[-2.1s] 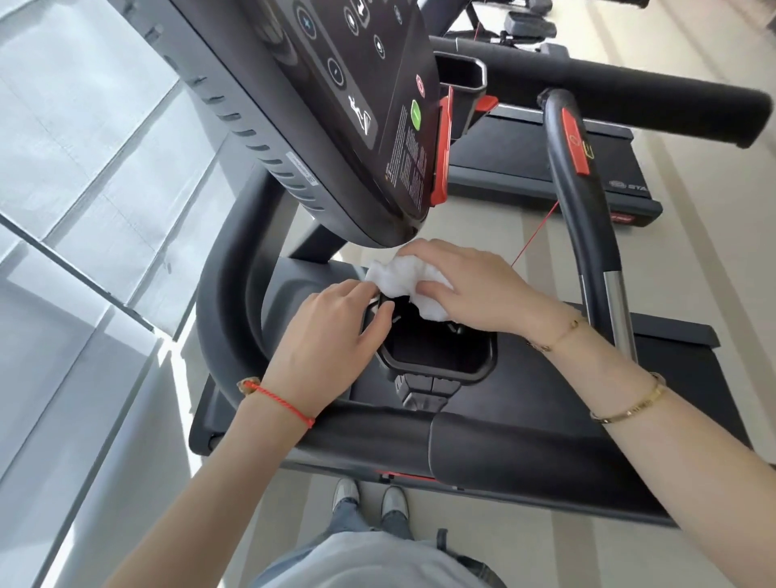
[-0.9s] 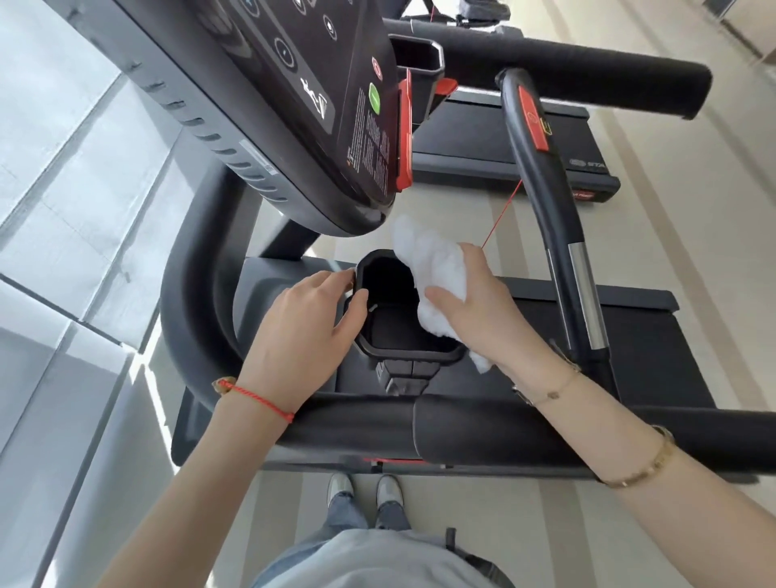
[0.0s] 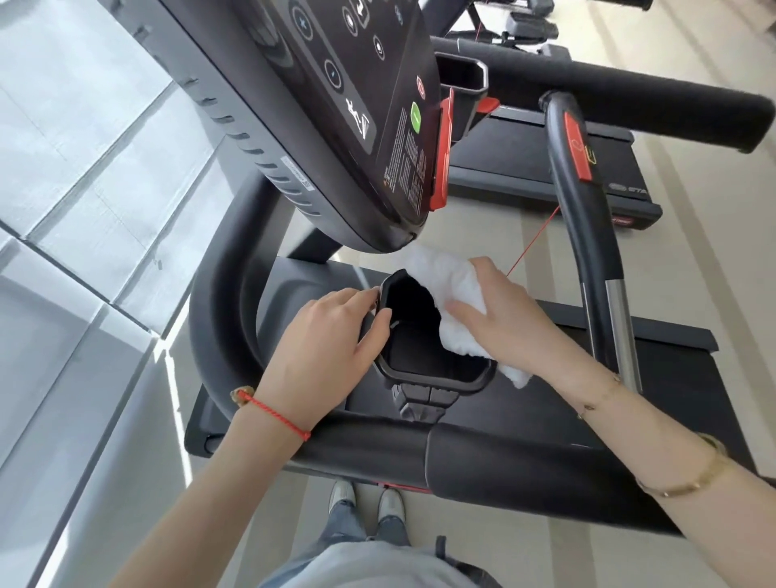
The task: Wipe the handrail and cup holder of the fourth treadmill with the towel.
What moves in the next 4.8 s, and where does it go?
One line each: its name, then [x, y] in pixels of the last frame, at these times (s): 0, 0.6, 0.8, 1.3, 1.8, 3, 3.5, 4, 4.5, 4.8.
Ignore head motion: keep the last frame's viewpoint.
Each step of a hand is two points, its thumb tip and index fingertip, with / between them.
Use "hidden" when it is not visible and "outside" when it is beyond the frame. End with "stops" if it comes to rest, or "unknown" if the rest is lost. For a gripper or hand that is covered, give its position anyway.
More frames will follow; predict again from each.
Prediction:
white towel: [453, 295] [500, 339] [454, 392] [427, 395] [430, 395] [438, 289] [456, 305] [461, 318] [456, 310] [429, 294]
left hand: [386, 307]/[378, 314] [385, 311]/[381, 301] [360, 299]/[376, 290] [378, 325]/[382, 303] [372, 328]/[379, 305] [390, 314]/[385, 295] [389, 312]/[385, 287] [391, 314]/[387, 288] [392, 316]/[388, 289] [390, 315]/[387, 308]
right hand: [446, 296]/[456, 268] [497, 345]/[502, 299] [475, 414]/[448, 342] [449, 412]/[449, 377] [460, 399]/[448, 375] [437, 285]/[434, 271] [454, 294]/[458, 273] [458, 320]/[479, 283] [453, 304]/[471, 279] [437, 296]/[428, 271]

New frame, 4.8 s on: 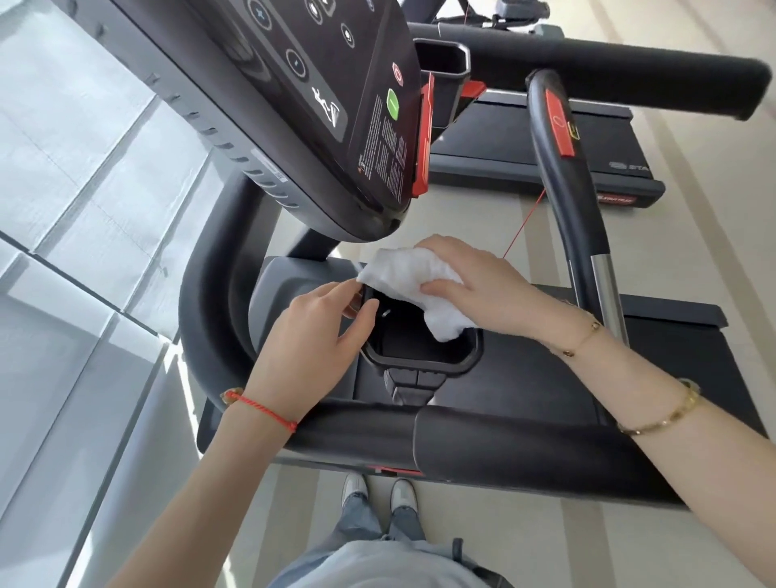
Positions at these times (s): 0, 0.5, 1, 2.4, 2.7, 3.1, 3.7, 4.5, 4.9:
white towel: [415, 279] [417, 282] [427, 280] [430, 279] [448, 299] [448, 305] [379, 307] [411, 280] [436, 288]
left hand: [374, 300]/[373, 294] [373, 299]/[373, 285] [373, 299]/[371, 280] [374, 299]/[369, 274] [376, 301]/[374, 279] [375, 298]/[370, 271] [356, 341]/[344, 319] [368, 326]/[355, 293] [366, 302]/[362, 264]
right hand: [422, 280]/[413, 256] [420, 277]/[408, 255] [431, 277]/[425, 251] [433, 267]/[435, 246] [445, 305]/[465, 263] [446, 317]/[464, 267] [386, 295]/[347, 283] [419, 282]/[411, 255] [431, 279]/[442, 257]

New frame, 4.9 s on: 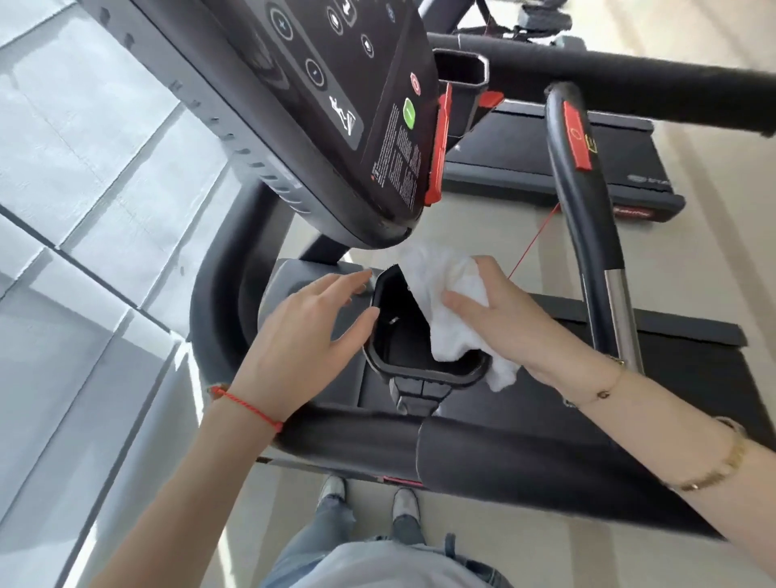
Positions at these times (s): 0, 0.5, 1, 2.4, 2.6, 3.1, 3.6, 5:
white towel: [446, 297] [398, 311] [361, 338] [434, 290] [412, 291] [433, 291] [443, 290] [426, 295]
left hand: [376, 309]/[374, 270] [324, 291]/[350, 276] [320, 301]/[342, 276] [383, 306]/[382, 271] [384, 306]/[381, 284] [381, 305]/[380, 270] stops
right hand: [442, 288]/[454, 267] [398, 318]/[426, 281] [353, 342]/[383, 336] [434, 288]/[427, 258] [409, 283]/[403, 257] [440, 287]/[438, 254] [446, 281]/[458, 255] [425, 289]/[413, 261]

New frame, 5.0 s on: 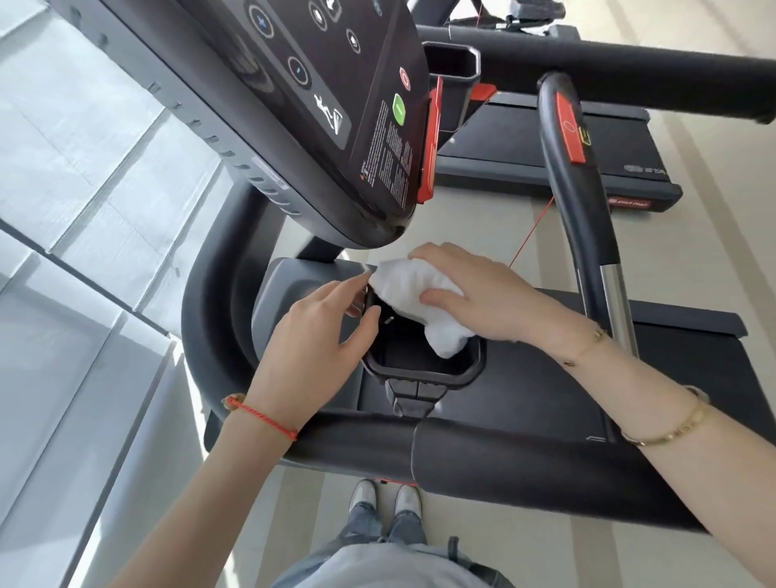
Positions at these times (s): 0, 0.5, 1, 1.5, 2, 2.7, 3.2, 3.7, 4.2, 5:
white towel: [420, 295] [406, 292] [448, 309] [450, 316] [415, 295] [441, 303] [453, 316] [453, 315] [416, 292] [449, 312]
right hand: [418, 288]/[405, 260] [408, 280]/[389, 259] [447, 319]/[467, 267] [446, 325]/[478, 273] [416, 284]/[401, 259] [445, 323]/[462, 261] [445, 334]/[482, 280] [445, 331]/[479, 278] [417, 289]/[403, 263] [443, 326]/[480, 273]

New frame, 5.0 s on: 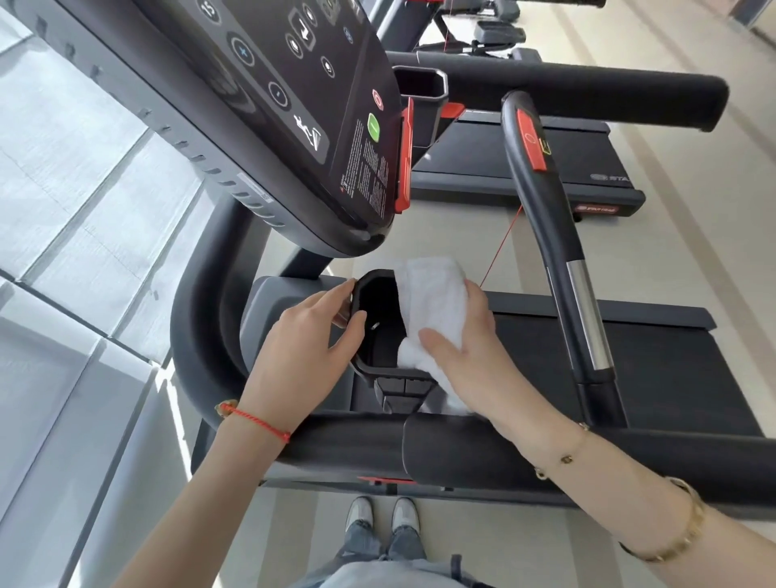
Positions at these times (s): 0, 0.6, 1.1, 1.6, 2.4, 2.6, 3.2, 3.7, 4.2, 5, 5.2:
white towel: [430, 313] [417, 299] [429, 305] [358, 404] [383, 410] [390, 422] [513, 444] [712, 455] outside outside outside
left hand: [362, 312]/[357, 276] [362, 311]/[361, 273] [362, 311]/[357, 276] [298, 377]/[328, 332] [308, 382]/[327, 359] [312, 381]/[341, 354] [460, 428]/[464, 402] [612, 448]/[600, 433] [703, 457]/[694, 440] [745, 456]/[734, 443] outside
right hand: [426, 326]/[458, 274] [422, 298]/[416, 263] [429, 296]/[440, 262] [377, 388]/[350, 344] [405, 406]/[385, 364] [389, 450]/[393, 396] [529, 440]/[533, 421] [738, 450]/[724, 449] outside outside outside

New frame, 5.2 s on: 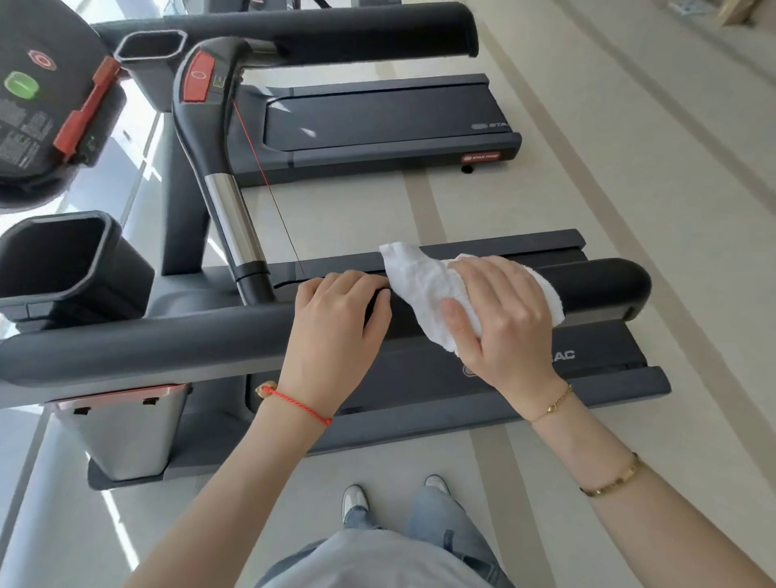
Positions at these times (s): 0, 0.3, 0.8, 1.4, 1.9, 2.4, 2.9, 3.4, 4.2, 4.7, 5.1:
white towel: [439, 291] [538, 283] [586, 260] [484, 281] [325, 300] [213, 315] [111, 336] [144, 338] [247, 313] [363, 299] [455, 291]
left hand: [376, 294]/[384, 293] [473, 280]/[475, 280] [514, 271]/[512, 277] [411, 284]/[415, 288] [246, 303]/[260, 307] [100, 331]/[125, 317] [22, 341]/[49, 332] [54, 341]/[71, 327] [164, 327]/[179, 311] [278, 311]/[285, 298] [379, 297]/[382, 289]
right hand: [453, 288]/[459, 265] [549, 279]/[549, 255] [599, 236]/[601, 271] [487, 274]/[494, 272] [318, 291]/[345, 292] [200, 308]/[235, 299] [101, 337]/[140, 310] [143, 341]/[171, 308] [250, 311]/[277, 290] [370, 295]/[391, 277] [465, 286]/[474, 266]

